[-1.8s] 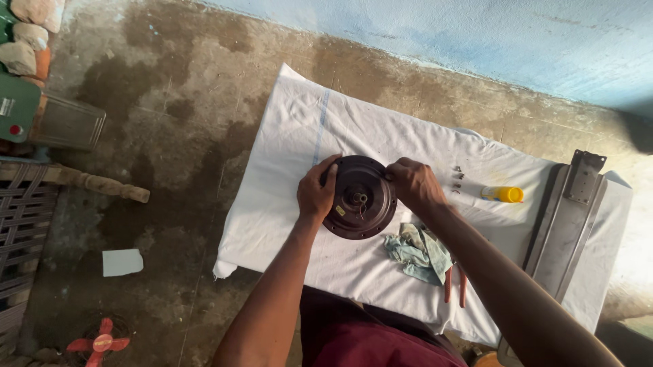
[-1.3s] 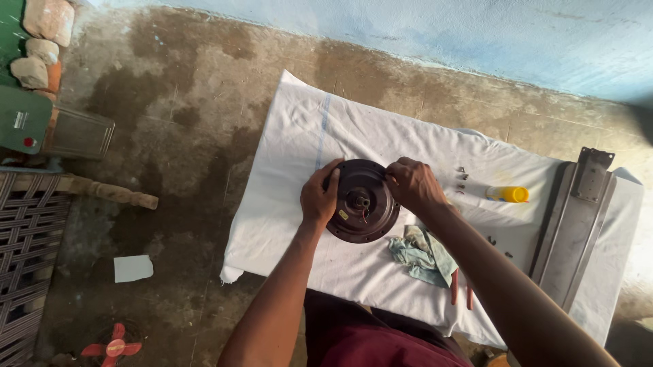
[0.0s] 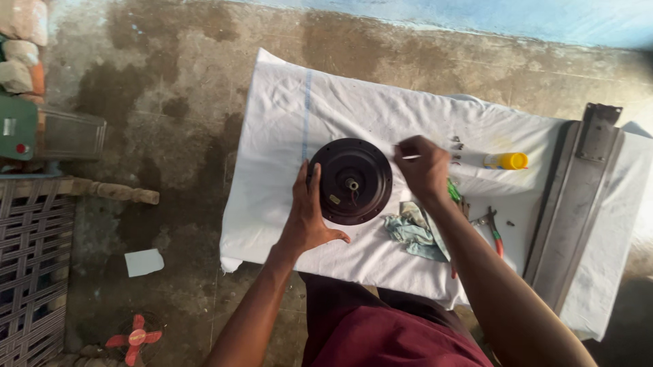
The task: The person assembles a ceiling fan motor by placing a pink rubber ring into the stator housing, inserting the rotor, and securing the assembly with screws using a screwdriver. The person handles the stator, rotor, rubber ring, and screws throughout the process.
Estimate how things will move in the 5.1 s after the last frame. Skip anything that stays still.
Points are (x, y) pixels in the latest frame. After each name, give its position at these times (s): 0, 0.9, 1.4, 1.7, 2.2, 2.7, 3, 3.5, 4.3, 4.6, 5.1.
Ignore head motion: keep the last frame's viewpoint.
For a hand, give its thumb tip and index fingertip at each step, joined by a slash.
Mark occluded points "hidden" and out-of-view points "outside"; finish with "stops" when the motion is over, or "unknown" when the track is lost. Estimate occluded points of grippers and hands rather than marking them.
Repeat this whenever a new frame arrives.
dark round fan motor housing: (350, 181) (350, 182) (341, 183) (338, 180) (336, 178) (349, 179) stops
left hand: (349, 241)/(314, 166) (347, 229)/(306, 167) (290, 171)/(307, 155) (280, 169)/(310, 150) (278, 167)/(308, 150) (314, 168)/(309, 154) (315, 174)/(308, 166) (316, 172)/(310, 166) (316, 168)/(311, 160) (319, 166)/(310, 165) (314, 170)/(310, 168)
right hand: (397, 153)/(401, 149) (387, 188)/(389, 159) (354, 222)/(328, 159) (346, 219)/(322, 165) (338, 216)/(323, 161) (386, 182)/(394, 163) (386, 185)/(390, 180) (389, 180)/(391, 176) (388, 185)/(391, 183) (388, 185)/(391, 184) (387, 179)/(390, 174)

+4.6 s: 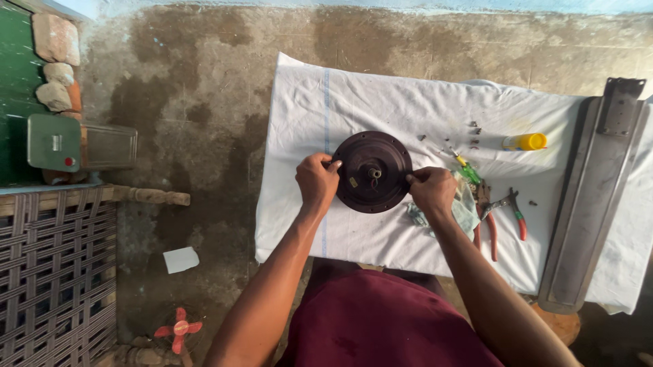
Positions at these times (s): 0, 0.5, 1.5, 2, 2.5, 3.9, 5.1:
left hand: (340, 161)/(331, 161) (336, 165)/(331, 164) (335, 168)/(329, 163) (335, 167)/(330, 162) (335, 167)/(328, 162) (335, 172)/(326, 169) (338, 157)/(334, 146)
right hand: (408, 176)/(411, 175) (408, 170)/(410, 165) (408, 166)/(411, 161) (408, 171)/(411, 166) (409, 170)/(411, 167) (408, 184)/(409, 178) (411, 180)/(416, 173)

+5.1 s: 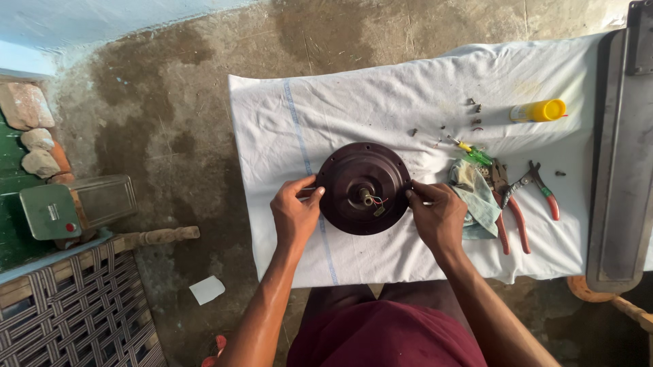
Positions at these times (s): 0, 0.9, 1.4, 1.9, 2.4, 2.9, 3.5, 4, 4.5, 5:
dark round fan motor housing: (363, 189) (364, 188) (363, 189) (363, 192) (365, 192) (370, 196) (372, 194) (373, 191) (378, 193) (373, 191)
left hand: (321, 189)/(315, 177) (326, 191)/(315, 188) (340, 194)/(315, 190) (339, 199)/(314, 191) (340, 204)/(317, 187) (343, 209)/(322, 191) (339, 212)/(324, 194) (331, 212)/(324, 195) (338, 209)/(328, 197) (331, 204)/(322, 193)
right hand: (411, 193)/(414, 183) (405, 189)/(414, 177) (407, 188)/(415, 179) (406, 177)/(415, 183) (410, 189)/(417, 187) (418, 201)/(423, 197) (422, 194)/(424, 189) (422, 177)/(423, 170) (432, 196)/(433, 188) (425, 187)/(430, 177)

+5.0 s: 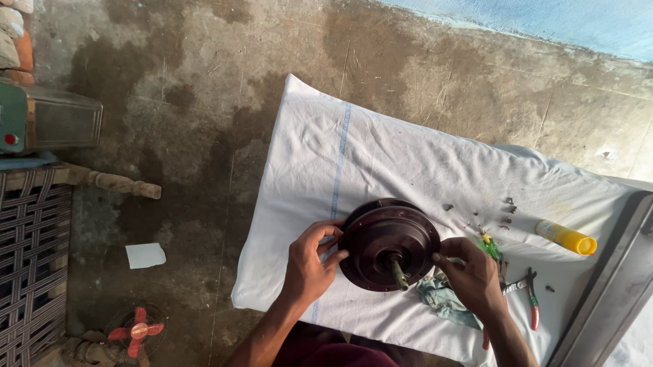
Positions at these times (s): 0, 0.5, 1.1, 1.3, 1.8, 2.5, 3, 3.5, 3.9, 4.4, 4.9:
left hand: (349, 250)/(343, 236) (340, 245)/(341, 229) (347, 237)/(347, 218) (352, 229)/(353, 211) (354, 232)/(351, 212) (356, 238)/(349, 215) (357, 233)/(347, 212) stops
right hand: (436, 257)/(442, 248) (438, 249)/(440, 240) (440, 239)/(441, 231) (438, 233)/(439, 225) (438, 240)/(439, 233) (437, 245)/(440, 237) (436, 245)/(439, 238) (436, 243)/(439, 235) stops

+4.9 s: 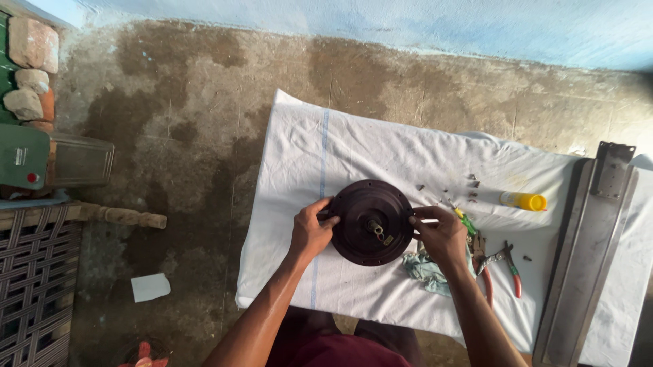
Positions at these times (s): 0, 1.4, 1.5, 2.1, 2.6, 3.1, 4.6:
small metal screw: (420, 187) (381, 186) (380, 186) (376, 186) hidden hidden hidden
left hand: (338, 217)/(335, 197) (341, 217)/(336, 199) (341, 217)/(336, 199) (341, 217)/(336, 199) (342, 219)/(340, 200) (343, 217)/(336, 197) (368, 220)/(334, 188)
right hand: (412, 218)/(415, 212) (375, 186)/(371, 181) (375, 184)/(370, 181) (371, 183)/(379, 190) (381, 187)/(381, 189) (380, 185)/(379, 185) (462, 234)/(466, 222)

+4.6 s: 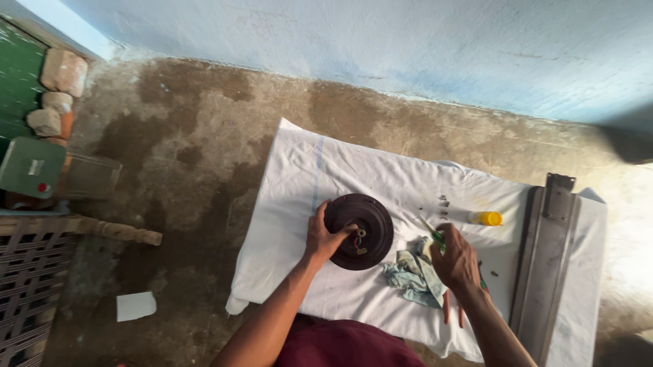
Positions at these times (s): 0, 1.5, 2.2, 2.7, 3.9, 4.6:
green and yellow screwdriver: (436, 234) (402, 208) (400, 207) (396, 207) (401, 209) (402, 209)
left hand: (356, 228)/(327, 201) (368, 227)/(341, 195) stops
right hand: (436, 240)/(439, 230) (395, 209)/(398, 209) (393, 210)/(402, 210) (388, 209)/(395, 203) (388, 209)/(410, 207) (399, 208)/(402, 200)

